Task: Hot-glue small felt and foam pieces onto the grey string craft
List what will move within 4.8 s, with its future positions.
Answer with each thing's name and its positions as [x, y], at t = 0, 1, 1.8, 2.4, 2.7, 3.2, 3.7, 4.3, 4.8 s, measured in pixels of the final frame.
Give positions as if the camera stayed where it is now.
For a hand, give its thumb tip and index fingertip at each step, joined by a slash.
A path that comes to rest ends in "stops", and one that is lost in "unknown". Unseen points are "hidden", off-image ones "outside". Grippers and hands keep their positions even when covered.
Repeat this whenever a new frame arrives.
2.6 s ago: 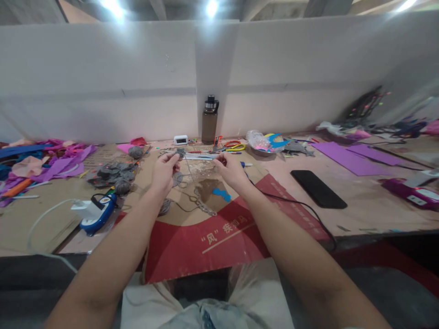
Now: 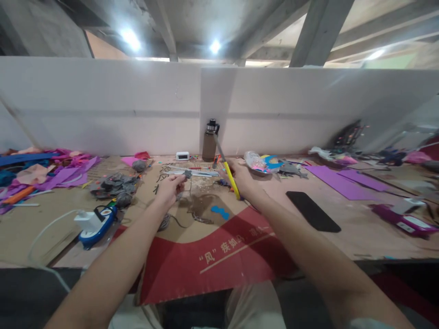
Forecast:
scissors with red and yellow handles: [228, 170] [210, 198] [211, 193] [210, 193] [210, 194] [207, 194] [207, 194] [209, 191] [212, 190]
right hand: [220, 172]/[219, 162] [214, 201]/[206, 190] [215, 196]/[210, 185] [214, 197]/[209, 185] [213, 198]/[209, 187] [208, 200]/[205, 189] [208, 199]/[205, 189] [213, 196]/[209, 184] [216, 192]/[211, 181]

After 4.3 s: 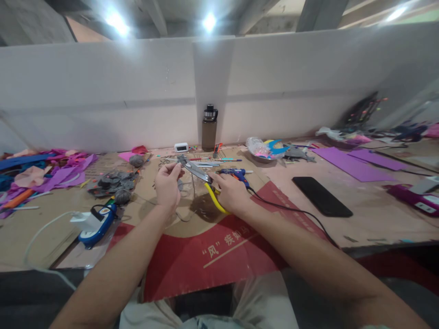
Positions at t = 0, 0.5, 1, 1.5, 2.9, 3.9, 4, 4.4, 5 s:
small grey felt and turquoise foam piece: [182, 159] [186, 162] [186, 163] [186, 166] [189, 163] [187, 163] [185, 157] [193, 162] [193, 162]
scissors with red and yellow handles: [209, 183] [212, 181] [213, 183] [213, 183] [210, 213] stops
blue hot glue gun: [236, 174] [236, 174] [236, 174] [236, 174] [236, 174] [235, 162] [235, 161] [234, 154] [222, 165]
left hand: [181, 164]/[178, 165] [185, 164]/[182, 166] [186, 165]/[183, 165] [185, 166]/[184, 166] [187, 166]/[184, 165] [187, 163]/[182, 163] [186, 160]/[182, 160] [193, 163]/[189, 164] [194, 165]/[189, 165]
right hand: [214, 187]/[209, 175] [216, 183]/[210, 172] [216, 185]/[210, 176] [217, 185]/[212, 175] [202, 188]/[200, 175] unknown

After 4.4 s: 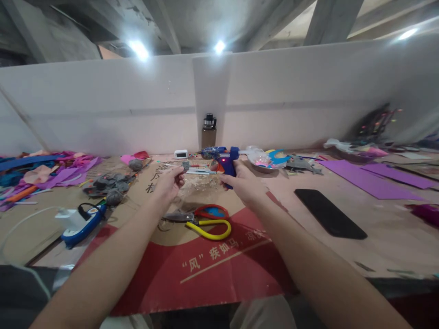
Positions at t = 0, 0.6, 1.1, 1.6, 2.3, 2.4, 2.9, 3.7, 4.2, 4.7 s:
blue hot glue gun: [225, 159] [212, 170] [211, 170] [211, 171] [212, 171] [212, 171] [212, 171] [212, 171] [213, 169] [229, 177]
right hand: [220, 174]/[218, 165] [208, 183]/[206, 176] [208, 183]/[206, 177] [207, 184]/[205, 181] [209, 185]/[206, 181] [209, 185]/[206, 181] [207, 184]/[206, 182] [207, 184]/[206, 181] [209, 183]/[208, 178] [230, 184]/[233, 184]

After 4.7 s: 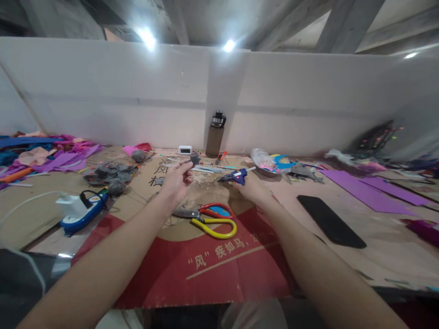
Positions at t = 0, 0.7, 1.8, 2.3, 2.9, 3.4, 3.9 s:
small grey felt and turquoise foam piece: [195, 160] [216, 173] [213, 174] [196, 161] [177, 155] [172, 152] [176, 153]
scissors with red and yellow handles: [203, 218] [203, 218] [203, 218] [203, 218] [203, 212] [203, 253] [202, 252]
blue hot glue gun: [235, 176] hidden hidden [242, 187] stops
left hand: [195, 163]/[191, 161] [213, 176]/[212, 176] [210, 172]/[209, 175] [196, 160]/[194, 160] [176, 153]/[172, 154] [170, 150]/[165, 153] [173, 152]/[170, 154]
right hand: [236, 184]/[238, 185] [220, 177]/[219, 178] [223, 175]/[224, 171] [215, 197]/[214, 191] [221, 222]/[211, 205] [225, 249]/[214, 240] [205, 202]/[205, 205]

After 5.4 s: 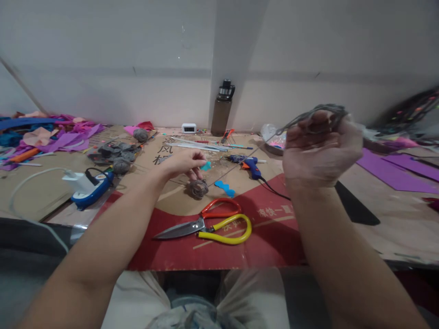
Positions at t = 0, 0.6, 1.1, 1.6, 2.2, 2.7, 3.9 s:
small grey felt and turquoise foam piece: [206, 165] [204, 171] [204, 173] [202, 166] [211, 159] [215, 167] [184, 155]
grey yarn bundle: [198, 188] [206, 188] [206, 189] [205, 189] [206, 179] [208, 179] [178, 175]
left hand: [208, 165]/[205, 163] [208, 171]/[205, 169] [208, 173]/[205, 170] [206, 163]/[202, 163] [209, 157]/[208, 158] [214, 165]/[212, 167] [185, 152]/[181, 151]
right hand: [341, 116]/[326, 117] [265, 130]/[267, 135] [223, 163]/[218, 162] [226, 156]/[225, 156] [230, 150]/[231, 145] [256, 134]/[259, 123] [245, 139]/[242, 133]

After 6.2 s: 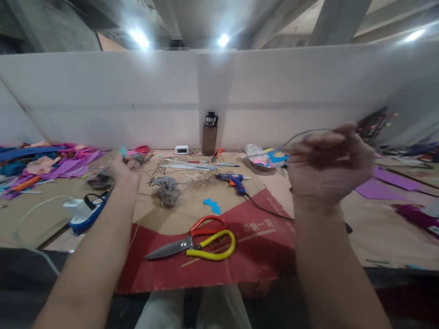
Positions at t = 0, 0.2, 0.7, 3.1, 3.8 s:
small grey felt and turquoise foam piece: [123, 152] [130, 145] [134, 145] [152, 148] [139, 147]
scissors with red and yellow handles: [194, 243] [194, 243] [194, 248] [206, 203] [206, 203]
grey yarn bundle: [167, 192] [169, 195] [167, 197] outside [152, 266]
left hand: [125, 152]/[126, 158] [127, 144]/[128, 152] [135, 146]/[132, 154] [151, 144]/[151, 149] [138, 145]/[138, 148]
right hand: [348, 136]/[337, 129] [216, 201]/[205, 185] [208, 253]/[195, 237] outside/[196, 316] [138, 215]/[137, 214]

